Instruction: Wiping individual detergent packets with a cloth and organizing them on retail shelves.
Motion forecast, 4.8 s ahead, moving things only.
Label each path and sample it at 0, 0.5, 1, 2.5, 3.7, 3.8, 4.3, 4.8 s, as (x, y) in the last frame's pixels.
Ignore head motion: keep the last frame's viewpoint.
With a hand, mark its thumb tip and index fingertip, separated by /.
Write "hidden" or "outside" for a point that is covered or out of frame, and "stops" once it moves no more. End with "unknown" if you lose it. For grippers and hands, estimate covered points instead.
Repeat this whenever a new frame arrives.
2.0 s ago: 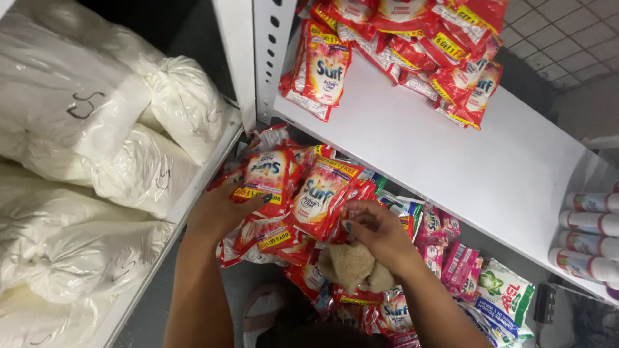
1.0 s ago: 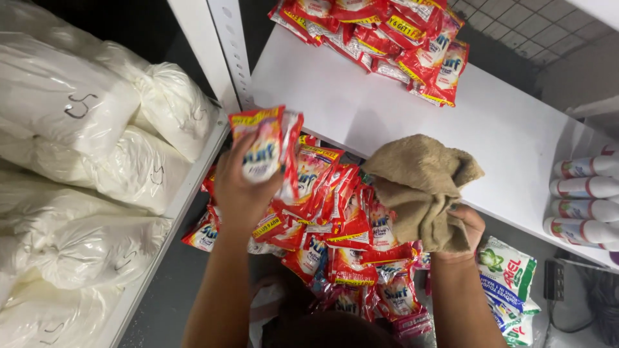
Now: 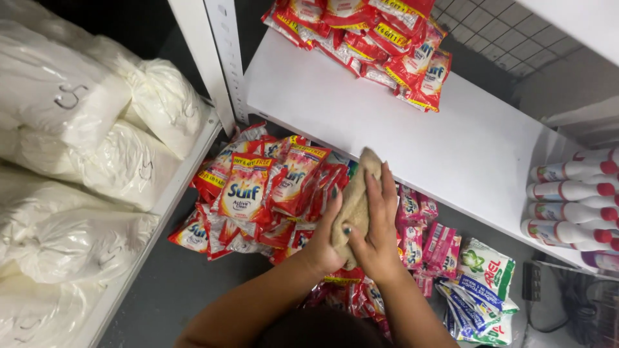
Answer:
beige cloth: (354, 208) (362, 217) (348, 226) (409, 261) (478, 194) (442, 177) (439, 227) (396, 208)
red Surf packet bundle: (429, 80) (429, 80) (435, 73) (370, 217) (441, 267) (436, 255) (375, 187) (421, 152)
left hand: (335, 193)/(369, 181) (360, 207)/(359, 186) (355, 216)/(358, 196) (354, 219)/(372, 211) (418, 257)/(424, 221) (417, 239)/(420, 209) (345, 175)/(367, 174) (396, 239)/(389, 190)
right hand: (343, 220)/(372, 176) (440, 141)/(445, 121) (445, 80)/(437, 86) (431, 213)/(433, 178) (499, 203)/(475, 185) (495, 210)/(466, 189) (451, 243)/(424, 197) (431, 181)/(429, 157)

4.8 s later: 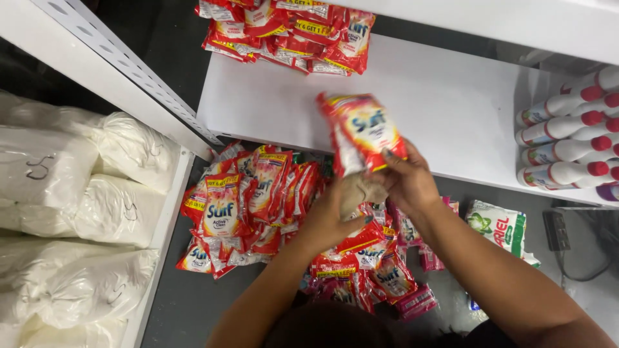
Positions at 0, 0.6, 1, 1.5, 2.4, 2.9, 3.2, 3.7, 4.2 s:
beige cloth: (362, 190) (379, 188) (364, 150) (297, 106) (441, 106) (373, 108) (342, 104) (286, 95) (348, 126)
red Surf packet bundle: (364, 132) (380, 123) (467, 83) (450, 87) (538, 117) (530, 139) (428, 94) (390, 69) (401, 54)
left hand: (367, 220)/(353, 175) (390, 177)/(366, 150) (373, 136)/(358, 92) (296, 103)/(298, 71) (458, 152)/(465, 118) (419, 119)/(416, 90) (361, 124)/(365, 104) (299, 120)/(302, 95) (318, 121)/(350, 114)
right hand: (385, 156)/(380, 135) (408, 140)/(400, 128) (487, 110)/(489, 93) (474, 107)/(473, 97) (553, 131)/(552, 120) (537, 145)/(546, 129) (432, 107)/(438, 91) (389, 72)/(400, 55) (340, 143)/(349, 92)

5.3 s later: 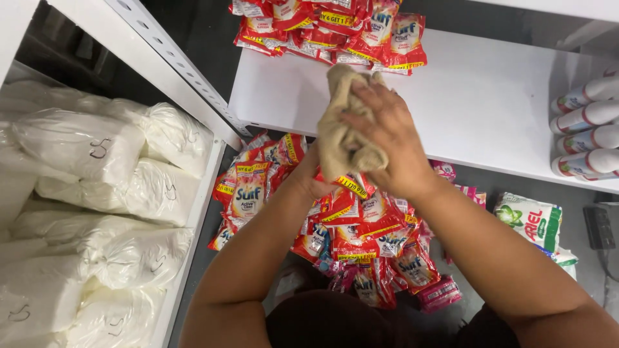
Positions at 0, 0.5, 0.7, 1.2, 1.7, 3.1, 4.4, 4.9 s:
beige cloth: (346, 126) (374, 116) (410, 108) (401, 82) (343, 153) (288, 167) (292, 151) (322, 164)
red Surf packet bundle: (249, 190) (249, 190) (249, 190) (249, 190) hidden (262, 183) (280, 180) (299, 98)
red Surf packet bundle: (343, 179) (332, 114) (357, 106) (334, 130) (280, 103) (240, 79) stops
left hand: (333, 107)/(368, 98) (332, 110)/(329, 90) (311, 106)/(331, 92) (312, 119)/(340, 119) (284, 111)/(278, 102) (254, 183)/(252, 158) (262, 154)/(299, 137) (305, 101)/(301, 91)
right hand: (346, 150)/(342, 115) (354, 149)/(376, 97) (384, 123)/(388, 81) (381, 101)/(421, 73) (352, 151)/(349, 144) (297, 175)/(291, 145) (285, 190)/(289, 164) (315, 135)/(324, 98)

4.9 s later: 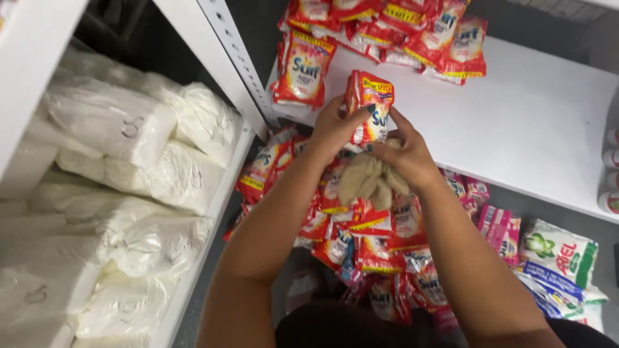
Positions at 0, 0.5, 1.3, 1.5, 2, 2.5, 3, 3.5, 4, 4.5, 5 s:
beige cloth: (372, 179) (344, 144) (431, 160) (377, 186) (442, 170) (431, 146) (387, 170) (424, 169) (433, 138) (411, 165) (438, 164)
red Surf packet bundle: (369, 109) (341, 79) (364, 92) stops
red Surf packet bundle: (334, 187) (334, 187) (354, 179) (344, 201) (409, 182) (408, 180) (364, 177) (406, 142) (415, 105) stops
red Surf packet bundle: (369, 217) (369, 217) (369, 217) (369, 217) (369, 217) (369, 217) (369, 217) (369, 217) (369, 217) (361, 188) (392, 179)
left hand: (366, 110)/(359, 96) (303, 108)/(307, 81) (351, 199)/(341, 164) (341, 177)/(343, 158) (375, 179)/(394, 157) (430, 215)/(378, 130) (338, 162)/(349, 146) (387, 132)/(374, 116) (399, 201)/(391, 160) (354, 188)/(348, 165) (347, 186)/(357, 153)
right hand: (371, 148)/(386, 108) (346, 120)/(351, 84) (489, 175)/(458, 156) (415, 198)/(388, 168) (484, 185)/(425, 146) (450, 191)/(446, 145) (392, 189)/(386, 175) (408, 162)/(419, 131) (436, 141)/(433, 114) (422, 173)/(413, 147) (446, 139)/(406, 128)

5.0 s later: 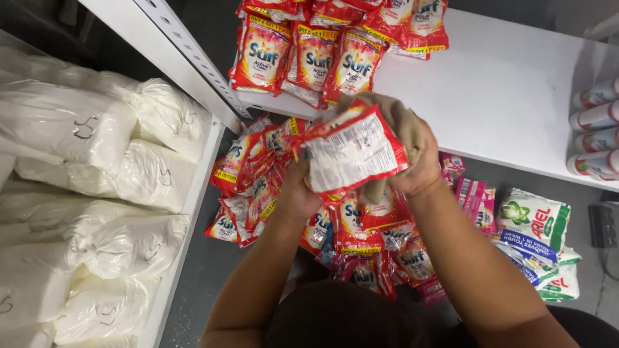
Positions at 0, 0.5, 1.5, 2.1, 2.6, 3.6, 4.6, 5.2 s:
beige cloth: (399, 130) (345, 134) (408, 122) (473, 97) (346, 125) (389, 119) (306, 181) (424, 136)
red Surf packet bundle: (352, 150) (310, 131) (404, 81) stops
red Surf packet bundle: (382, 208) (382, 208) (382, 208) (388, 191) (308, 177) (362, 152) (304, 129) (450, 51)
left hand: (311, 161)/(322, 128) (307, 146)/(330, 126) (380, 127)/(381, 92) (393, 222)/(388, 179) (322, 176)/(327, 157) (368, 191)/(323, 131) (303, 154)/(310, 136) (414, 94)/(404, 61)
right hand: (403, 104)/(365, 97) (361, 143)/(356, 122) (410, 116)/(423, 77) (502, 72)/(494, 64) (336, 188)/(322, 162) (409, 145)/(391, 99) (337, 182)/(349, 186) (453, 87)/(446, 64)

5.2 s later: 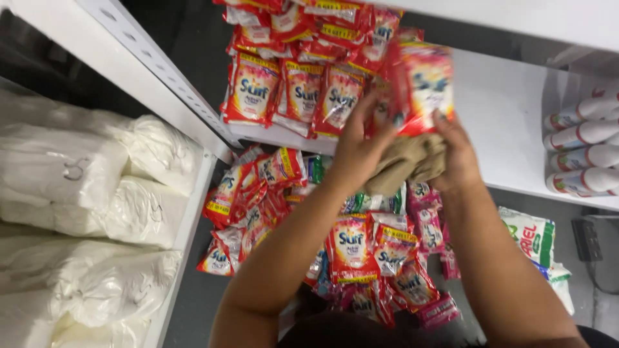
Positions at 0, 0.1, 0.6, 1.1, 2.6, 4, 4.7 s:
beige cloth: (406, 161) (408, 140) (391, 115) (368, 154) (307, 137) (373, 203) (274, 137)
red Surf packet bundle: (423, 87) (441, 72) (407, 51) (405, 56) stops
red Surf packet bundle: (281, 167) (281, 167) (264, 167) (279, 171) (293, 185) (299, 187) (248, 69)
left hand: (393, 125)/(381, 93) (390, 158)/(374, 121) (313, 172)/(299, 150) (296, 188)/(275, 149) (304, 189)/(294, 154) (254, 162)/(280, 151) (248, 107)/(223, 76)
right hand: (429, 116)/(420, 94) (453, 88)/(445, 68) (402, 61)/(420, 43) (411, 132)/(396, 127) (314, 204)/(309, 177) (362, 186)/(350, 179) (257, 93)/(260, 78)

